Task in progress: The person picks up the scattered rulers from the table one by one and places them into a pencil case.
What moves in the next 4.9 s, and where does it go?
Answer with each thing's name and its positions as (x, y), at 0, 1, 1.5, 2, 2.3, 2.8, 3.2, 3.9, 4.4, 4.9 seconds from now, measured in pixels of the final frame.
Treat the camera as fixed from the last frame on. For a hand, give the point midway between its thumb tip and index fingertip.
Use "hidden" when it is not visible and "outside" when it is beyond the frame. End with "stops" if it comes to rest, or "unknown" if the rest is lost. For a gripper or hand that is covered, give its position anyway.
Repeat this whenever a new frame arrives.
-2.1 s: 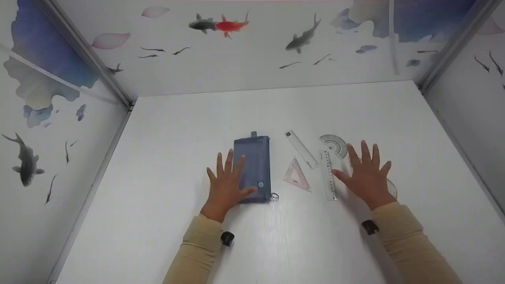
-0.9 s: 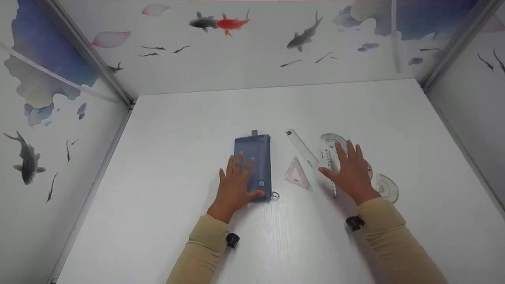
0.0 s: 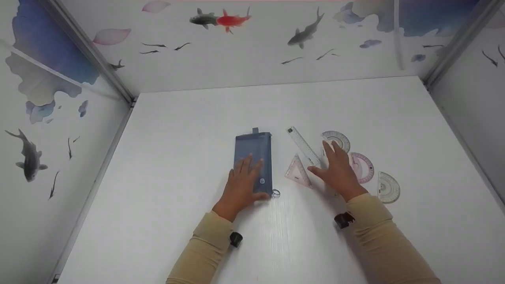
right hand: (320, 156) (310, 157) (307, 159) (305, 160) (304, 161) (303, 164) (303, 167) (303, 171) stops

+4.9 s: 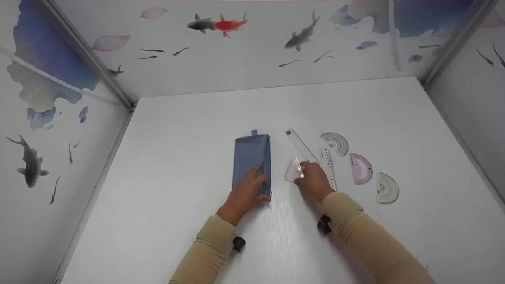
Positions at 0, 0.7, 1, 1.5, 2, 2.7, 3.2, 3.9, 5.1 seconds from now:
pink triangle ruler: (295, 173) (295, 173) (294, 173) (294, 172) (291, 170) (284, 168) (278, 167) (273, 169) hidden
right hand: (301, 174) (301, 172) (302, 171) (302, 169) (298, 167) (290, 165) (285, 166) (278, 167) (273, 164)

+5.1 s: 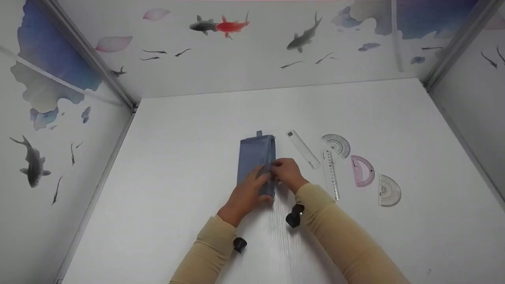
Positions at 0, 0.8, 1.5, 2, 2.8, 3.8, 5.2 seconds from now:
right hand: (275, 166) (273, 164) (279, 160) (284, 159) (298, 159) (327, 161) (372, 177)

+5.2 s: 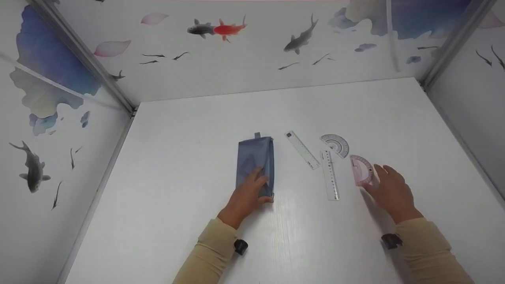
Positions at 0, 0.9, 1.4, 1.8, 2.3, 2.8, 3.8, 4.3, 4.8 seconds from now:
right hand: (371, 176) (384, 183) (387, 186) (387, 187) (388, 187) (388, 187) (392, 188) (392, 186) (392, 180)

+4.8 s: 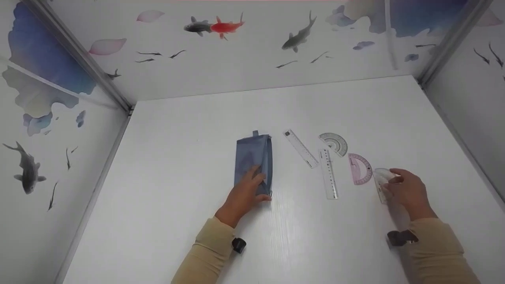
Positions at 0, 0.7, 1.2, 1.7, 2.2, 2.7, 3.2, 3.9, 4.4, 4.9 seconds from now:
clear yellowish protractor: (384, 184) (365, 170) (346, 164) (326, 162) (308, 164) (299, 163) (287, 164) (277, 165) (271, 166) hidden
right hand: (390, 178) (372, 163) (349, 157) (330, 155) (313, 157) (305, 156) (293, 157) (281, 159) (278, 162) (276, 164)

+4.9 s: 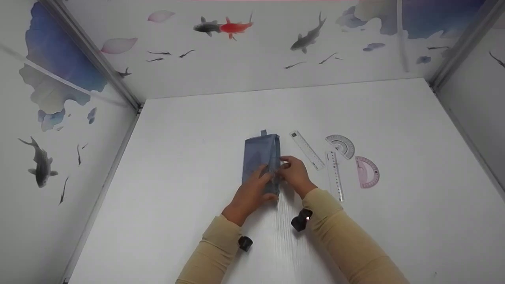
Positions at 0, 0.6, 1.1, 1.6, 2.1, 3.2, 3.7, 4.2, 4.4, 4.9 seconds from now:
right hand: (282, 165) (281, 166) (286, 164) (295, 160) (308, 156) (327, 146) (339, 148) (350, 151) (353, 152) (361, 156)

